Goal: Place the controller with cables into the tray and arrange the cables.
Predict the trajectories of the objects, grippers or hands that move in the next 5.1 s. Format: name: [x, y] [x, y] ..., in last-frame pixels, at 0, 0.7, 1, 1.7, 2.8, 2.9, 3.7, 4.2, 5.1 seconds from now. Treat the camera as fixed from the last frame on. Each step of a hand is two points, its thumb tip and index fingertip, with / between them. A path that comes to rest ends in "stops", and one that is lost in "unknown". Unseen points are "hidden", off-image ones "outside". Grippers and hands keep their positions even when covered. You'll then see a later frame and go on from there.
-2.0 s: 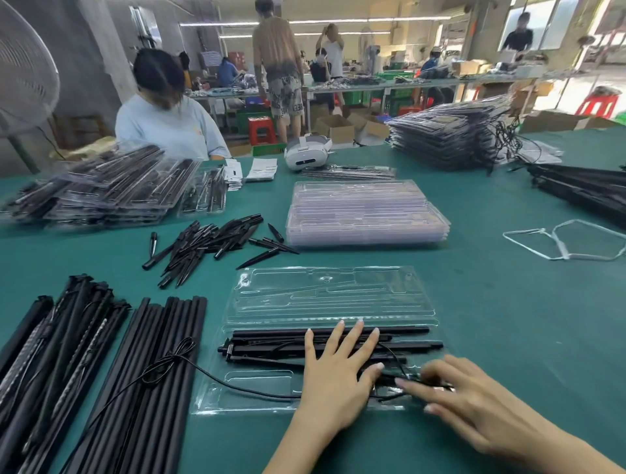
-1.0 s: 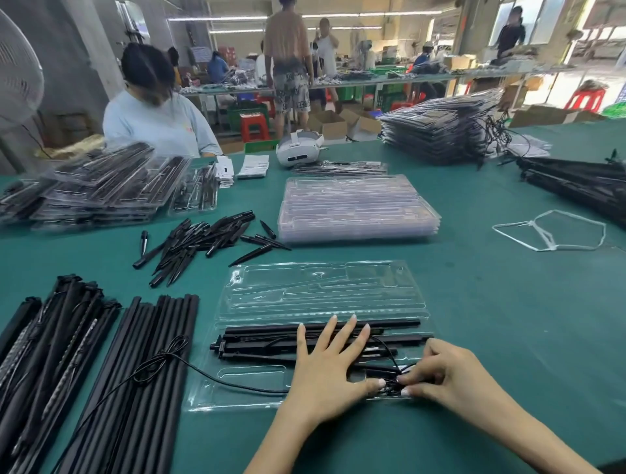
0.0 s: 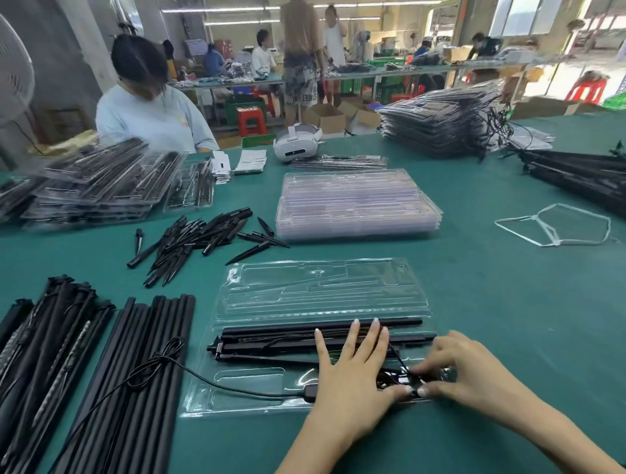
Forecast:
left hand: [407, 376]/[386, 319] [416, 383]/[386, 320] [297, 342]/[299, 310] [238, 364]/[236, 303] [397, 380]/[360, 316] [396, 378]/[358, 316] [396, 379]/[350, 313] [398, 383]/[354, 330] [397, 379]/[371, 323]
right hand: [410, 396]/[401, 373] [407, 396]/[412, 387] [403, 389]/[424, 378] [400, 383]/[434, 375] [421, 379]/[411, 387] [427, 385]/[407, 377] [370, 333]/[361, 329] [372, 339]/[368, 339] [427, 403]/[438, 393]

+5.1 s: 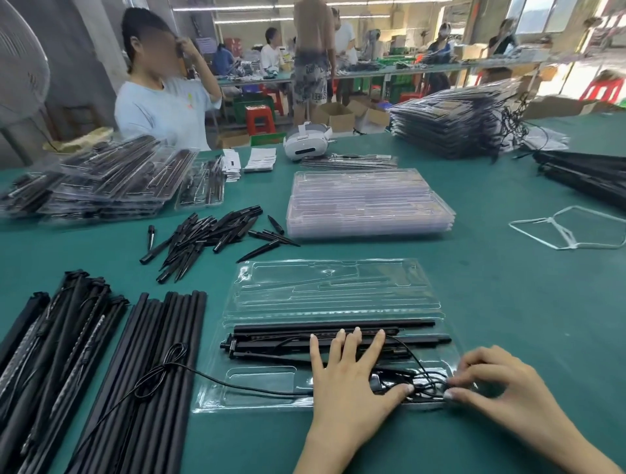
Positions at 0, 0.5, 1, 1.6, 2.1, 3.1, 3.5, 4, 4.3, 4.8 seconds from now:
clear plastic clamshell tray with hinged lid: [326, 330] [324, 330] [326, 330] [326, 331] [327, 329] [341, 355] [335, 356] [339, 361] stops
left hand: [410, 381]/[383, 324] [428, 385]/[384, 323] [418, 389]/[381, 323] [410, 357]/[383, 317] [425, 376]/[393, 319] [427, 375]/[391, 317] [418, 389]/[412, 339] [398, 393]/[385, 349] [298, 328]/[298, 292] [294, 333]/[305, 304]
right hand: [441, 406]/[452, 397] [426, 385]/[433, 389] [426, 392]/[436, 388] [431, 391]/[450, 395] [441, 380]/[453, 403] [398, 294]/[400, 320] [368, 352]/[356, 317] [371, 359]/[357, 318] [376, 367]/[364, 319] [373, 367]/[363, 318]

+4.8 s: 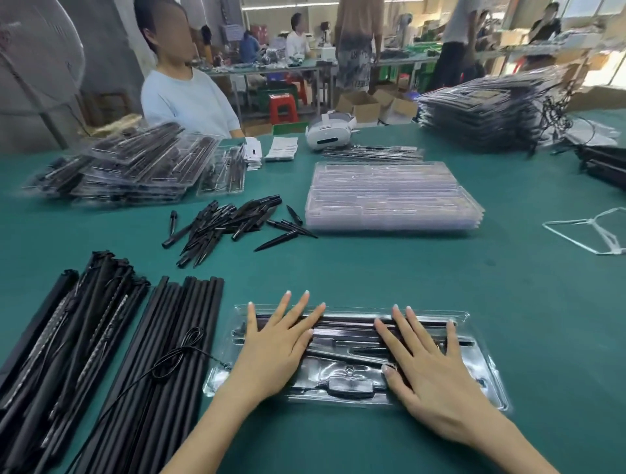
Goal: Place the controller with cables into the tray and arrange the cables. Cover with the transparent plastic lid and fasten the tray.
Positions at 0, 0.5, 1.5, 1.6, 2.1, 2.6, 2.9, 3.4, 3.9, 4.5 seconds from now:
left hand: [308, 325]/[320, 296] [398, 325]/[411, 298] [399, 323]/[397, 276] [399, 323]/[397, 275] [399, 323]/[396, 275] [401, 324]/[397, 277] [400, 322]/[393, 273] [400, 322]/[395, 275] [456, 330]/[422, 301] [498, 351]/[453, 310]
right hand: [388, 366]/[380, 315] [474, 327]/[459, 305] [474, 376]/[488, 396] [474, 375]/[489, 396] [478, 369]/[486, 400] [475, 375]/[490, 398] [478, 374]/[487, 401] [477, 371]/[493, 400] [476, 366]/[495, 392] [479, 359]/[493, 394]

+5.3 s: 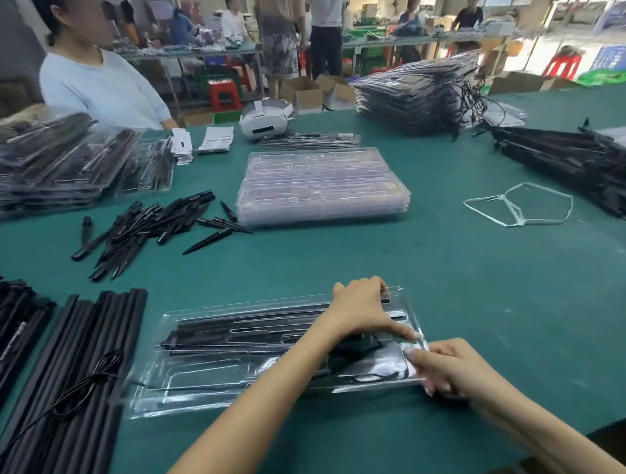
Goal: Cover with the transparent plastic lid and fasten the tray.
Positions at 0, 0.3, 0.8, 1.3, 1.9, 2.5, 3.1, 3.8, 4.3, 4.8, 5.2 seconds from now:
clear plastic clamshell tray with hinged lid: [284, 352] [283, 346] [284, 345] [303, 369] [277, 397] [278, 410] [269, 411] [269, 404] [282, 414] [298, 387] [295, 390]
black controller with cables: [298, 381] [288, 374] [281, 378] [262, 400] [231, 426] [232, 434] [218, 441] [221, 428] [244, 424] [272, 422] [270, 427]
left hand: [417, 333]/[387, 293] [313, 315]/[305, 278] [267, 429]/[265, 406] [285, 392]/[243, 400] [259, 419]/[238, 401] [258, 413]/[233, 402] [248, 435]/[228, 420] [248, 414]/[224, 408] [247, 393]/[238, 384] [264, 411]/[257, 398] [262, 410]/[256, 402]
right hand: [402, 348]/[422, 376] [404, 334]/[423, 369] [299, 409]/[297, 357] [276, 395]/[288, 385] [254, 409]/[281, 311] [251, 413]/[280, 320] [255, 392]/[272, 334] [256, 371]/[272, 323] [251, 366]/[265, 303] [305, 449]/[287, 401] [303, 446]/[283, 402]

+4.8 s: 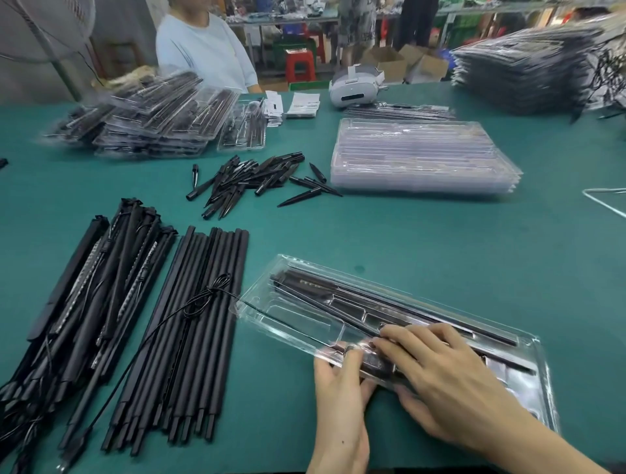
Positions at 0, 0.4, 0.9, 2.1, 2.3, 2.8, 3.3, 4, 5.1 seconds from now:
clear plastic clamshell tray with hinged lid: [396, 337] [394, 339] [403, 333] [400, 338] [399, 337] [398, 334] [421, 326] [424, 328] [417, 329]
black controller with cables: [372, 362] [370, 364] [384, 359] [390, 362] [389, 362] [387, 358] [424, 353] stops
left hand: [364, 350]/[356, 339] [362, 349]/[356, 341] [380, 352]/[375, 366] [398, 337]/[391, 297] [399, 340]/[388, 287] [370, 301]/[353, 272] [272, 334]/[279, 336] [300, 314]/[284, 304] [312, 324]/[293, 306]
right hand: [398, 393]/[382, 348] [401, 388]/[378, 349] [418, 378]/[396, 350] [376, 341]/[384, 266] [382, 344]/[389, 269] [373, 345]/[374, 270] [366, 313]/[369, 253] [288, 334]/[286, 259] [302, 329]/[257, 269]

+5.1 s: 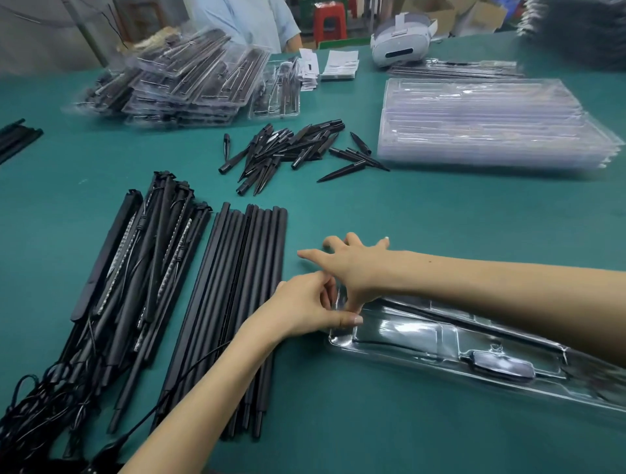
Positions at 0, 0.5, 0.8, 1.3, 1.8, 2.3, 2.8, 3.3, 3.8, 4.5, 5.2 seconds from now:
clear plastic clamshell tray with hinged lid: [489, 332] [493, 335] [502, 334] [499, 337] [495, 339] [493, 339] [506, 334] [510, 339] [507, 339] [524, 355] [526, 349]
black controller with cables: [501, 365] [501, 364] [501, 364] [501, 365] [502, 366] [502, 367] [505, 365] [506, 377] [503, 375] [538, 390] [530, 384]
left hand: [362, 318]/[338, 294] [362, 320]/[347, 300] [358, 328]/[333, 306] [359, 344]/[337, 290] [359, 321]/[335, 295] [365, 322]/[343, 298] [350, 326]/[336, 306] [355, 345]/[356, 326] [337, 341]/[349, 328] [333, 359]/[362, 335] [352, 357]/[352, 334]
right hand: [349, 321]/[299, 253] [347, 319]/[296, 264] [341, 322]/[306, 261] [342, 330]/[306, 259] [347, 323]/[299, 252] [347, 326]/[294, 265] [346, 289]/[354, 234] [342, 300]/[343, 256] [342, 296]/[344, 251] [368, 399]/[356, 366] [380, 362]/[363, 357]

